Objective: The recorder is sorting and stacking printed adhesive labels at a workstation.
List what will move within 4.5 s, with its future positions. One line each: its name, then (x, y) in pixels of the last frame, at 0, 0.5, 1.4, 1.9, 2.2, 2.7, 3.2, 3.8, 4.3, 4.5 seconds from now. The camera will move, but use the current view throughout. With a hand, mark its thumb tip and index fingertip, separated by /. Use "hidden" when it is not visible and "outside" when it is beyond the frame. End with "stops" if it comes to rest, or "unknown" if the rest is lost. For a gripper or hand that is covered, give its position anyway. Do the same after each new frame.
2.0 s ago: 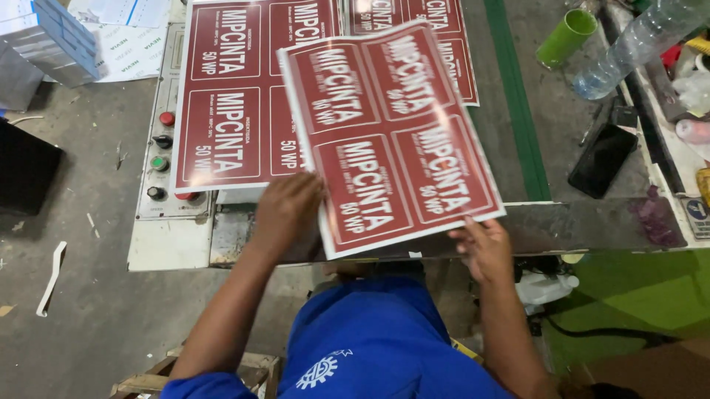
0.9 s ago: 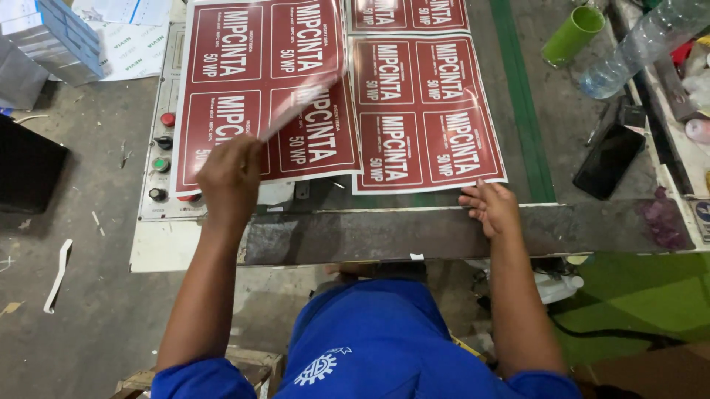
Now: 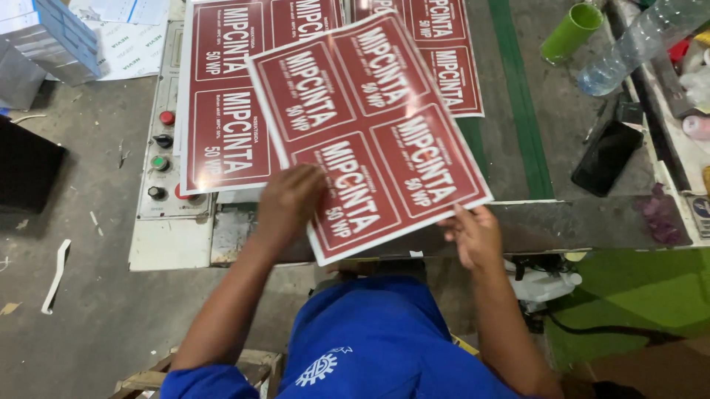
red MIPCINTA label sheet: (366, 131) (442, 156) (417, 31) (417, 31) (417, 31) (417, 31) (417, 31) (417, 31) hidden hidden
red MIPCINTA label sheet: (250, 89) (269, 79) (253, 78) (295, 77) (345, 107) (435, 140) (427, 129) outside stops
red MIPCINTA label sheet: hidden hidden (313, 109) (343, 172) (261, 184) (294, 85) (265, 77) (268, 103) (324, 114) (359, 115)
left hand: (325, 188)/(322, 174) (280, 166)/(281, 156) (249, 132)/(235, 140) (299, 166)/(302, 152) (367, 208)/(354, 177) (285, 161)/(264, 130) (291, 180)/(288, 158) (295, 179)/(293, 172) (352, 212)/(357, 193) (376, 218)/(371, 195)
right hand: (456, 207)/(452, 201) (513, 234)/(509, 229) (479, 203)/(476, 194) (404, 189)/(401, 170) (414, 183)/(418, 168) (494, 212)/(498, 200) (478, 197)/(477, 190) (453, 195)/(446, 189) (420, 193)/(415, 184) (447, 205)/(443, 198)

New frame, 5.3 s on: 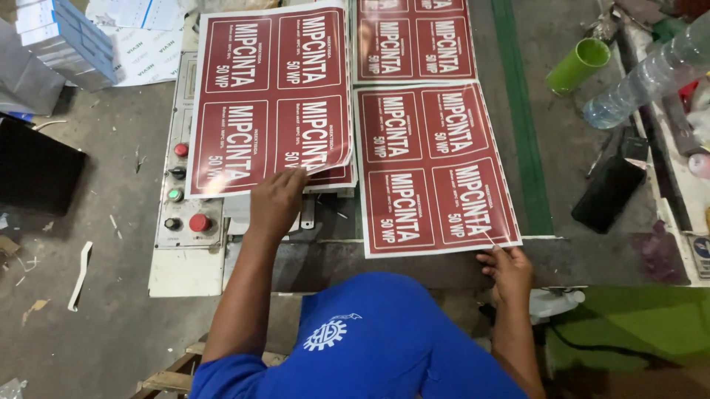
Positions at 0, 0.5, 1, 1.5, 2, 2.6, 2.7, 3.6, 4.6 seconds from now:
red MIPCINTA label sheet: (429, 164) (421, 121) (417, 2) (417, 2) (417, 2) (417, 2) (417, 2) hidden hidden
red MIPCINTA label sheet: (272, 98) (270, 82) (289, 76) (341, 138) (441, 155) (427, 134) (425, 127) (431, 61) (431, 61)
red MIPCINTA label sheet: hidden hidden (202, 130) (202, 130) (270, 90) (277, 87) (275, 91) (352, 131) (426, 146)
red MIPCINTA label sheet: hidden hidden hidden hidden hidden hidden (317, 158) (317, 158) (273, 93)
left hand: (303, 185)/(307, 172) (296, 184)/(296, 175) (340, 186)/(338, 172) (358, 204)/(358, 190) (300, 183)/(303, 173) (280, 168)/(279, 160) (268, 157)/(267, 150) (368, 219)/(368, 194) (296, 179)/(293, 172)
right hand: (496, 246)/(493, 242) (477, 206)/(473, 205) (425, 205)/(420, 196) (436, 210)/(432, 203) (498, 235)/(498, 229) (472, 209)/(471, 206) (472, 198)/(469, 198) (431, 211)/(427, 205) (474, 224)/(474, 220)

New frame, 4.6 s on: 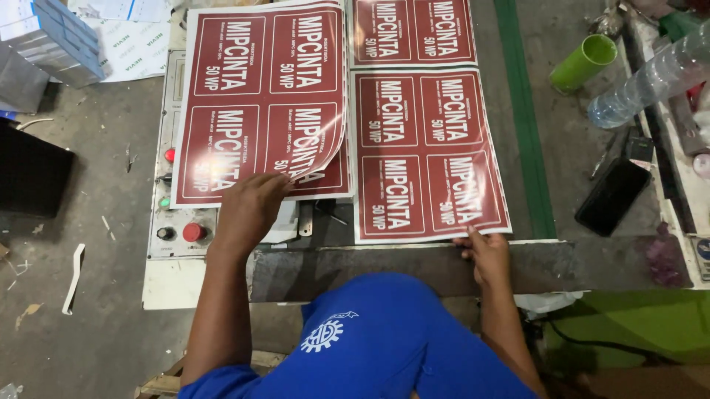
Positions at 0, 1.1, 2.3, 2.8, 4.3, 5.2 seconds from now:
red MIPCINTA label sheet: (424, 152) (411, 11) (411, 11) (411, 11) hidden hidden
red MIPCINTA label sheet: (264, 102) (357, 137) (421, 141) (418, 105) (418, 105) hidden
red MIPCINTA label sheet: hidden (247, 106) (267, 102) (303, 124) (424, 156) (404, 21)
red MIPCINTA label sheet: hidden hidden hidden (207, 124) (262, 102) (315, 133)
left hand: (290, 189)/(287, 181) (358, 210)/(358, 200) (287, 178)/(283, 174) (361, 215)/(357, 205) (281, 173)/(274, 168) (392, 231)/(387, 216)
right hand: (471, 227)/(471, 223) (437, 218)/(434, 210) (473, 217)/(470, 216) (420, 226)/(414, 215) (473, 233)/(472, 228) (401, 224)/(394, 217)

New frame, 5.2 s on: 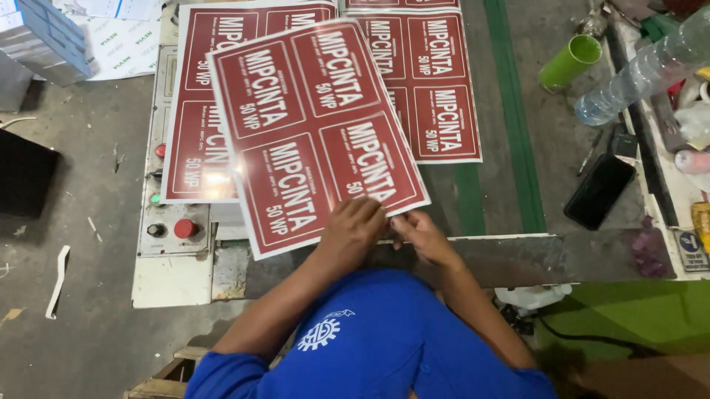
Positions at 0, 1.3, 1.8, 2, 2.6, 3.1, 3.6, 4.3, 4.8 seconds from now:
red MIPCINTA label sheet: (313, 126) (415, 149) (412, 33) (412, 33) (412, 33) (412, 33) (412, 33) hidden hidden
red MIPCINTA label sheet: (211, 100) (261, 98) (257, 106) (293, 118) (375, 141) (433, 165) (418, 141) (399, 13) (399, 13)
red MIPCINTA label sheet: hidden hidden hidden (198, 118) (198, 118) (260, 91) (273, 102) (325, 135) (412, 143)
left hand: (388, 227)/(382, 213) (280, 173)/(275, 170) (293, 188)/(291, 181) (359, 212)/(358, 200) (309, 189)/(309, 184) (280, 177)/(279, 170) (293, 175)/(289, 172) (393, 230)/(385, 222) (302, 197)/(290, 166)
right hand: (396, 221)/(388, 214) (468, 229)/(466, 227) (465, 221)/(460, 214) (420, 217)/(415, 207) (456, 221)/(453, 219) (491, 249)/(487, 246) (470, 218)/(469, 214) (401, 226)/(394, 214) (468, 228)/(467, 222)

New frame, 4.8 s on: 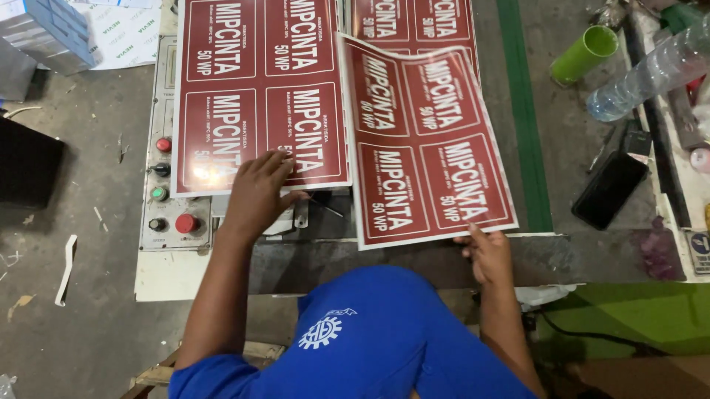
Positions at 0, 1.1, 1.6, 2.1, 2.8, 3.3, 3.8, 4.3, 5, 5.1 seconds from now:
red MIPCINTA label sheet: (417, 140) (421, 125) (421, 25) (421, 25) (421, 25) (421, 25) hidden hidden hidden hidden
red MIPCINTA label sheet: (261, 84) (262, 89) (312, 124) (388, 129) (432, 159) (421, 125) (411, 16) stops
red MIPCINTA label sheet: hidden (311, 160) (311, 160) (270, 105) (263, 70) (268, 95) (296, 123) (359, 133) (427, 159) (426, 154)
red MIPCINTA label sheet: hidden hidden hidden hidden hidden hidden (205, 115) (205, 115) (263, 82) (261, 81)
left hand: (304, 193)/(292, 162) (267, 154)/(262, 148) (376, 219)/(377, 207) (323, 195)/(315, 178) (300, 194)/(278, 157) (289, 182)/(286, 175) (364, 215)/(361, 202) (314, 188)/(308, 171) (276, 165)/(271, 165) (275, 162)/(267, 165)
right hand: (472, 224)/(471, 219) (468, 200)/(464, 200) (410, 217)/(402, 204) (460, 216)/(457, 212) (483, 247)/(480, 243) (470, 202)/(466, 204) (413, 211)/(405, 199) (448, 213)/(445, 209) (485, 244)/(482, 241) (478, 241)/(476, 237)

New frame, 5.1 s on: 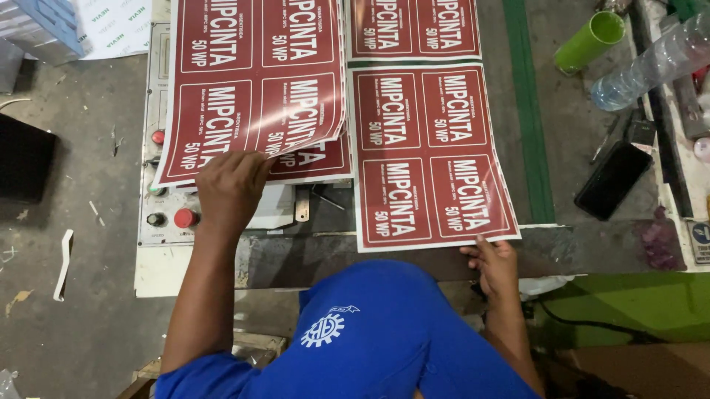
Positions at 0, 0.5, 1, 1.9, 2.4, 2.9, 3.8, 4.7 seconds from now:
red MIPCINTA label sheet: (426, 153) (404, 9) (404, 9) (404, 9) (404, 9) (404, 9) hidden hidden
red MIPCINTA label sheet: (255, 75) (251, 81) (304, 124) (434, 154) (421, 130) (410, 17) stops
red MIPCINTA label sheet: hidden (298, 139) (298, 139) (254, 80) (256, 89) (264, 106) (413, 142) (422, 124)
red MIPCINTA label sheet: hidden hidden hidden hidden hidden hidden (258, 78) (267, 90)
left hand: (272, 158)/(263, 162) (241, 149)/(236, 148) (372, 217)/(373, 200) (291, 197)/(284, 168) (285, 178)/(281, 170) (303, 192)/(302, 181) (294, 183)/(286, 168) (290, 173)/(286, 172)
right hand: (479, 236)/(477, 231) (476, 204)/(469, 202) (399, 202)/(390, 193) (493, 237)/(491, 232) (472, 208)/(470, 208) (468, 204)/(462, 199) (485, 221)/(485, 217) (475, 192)/(475, 187)

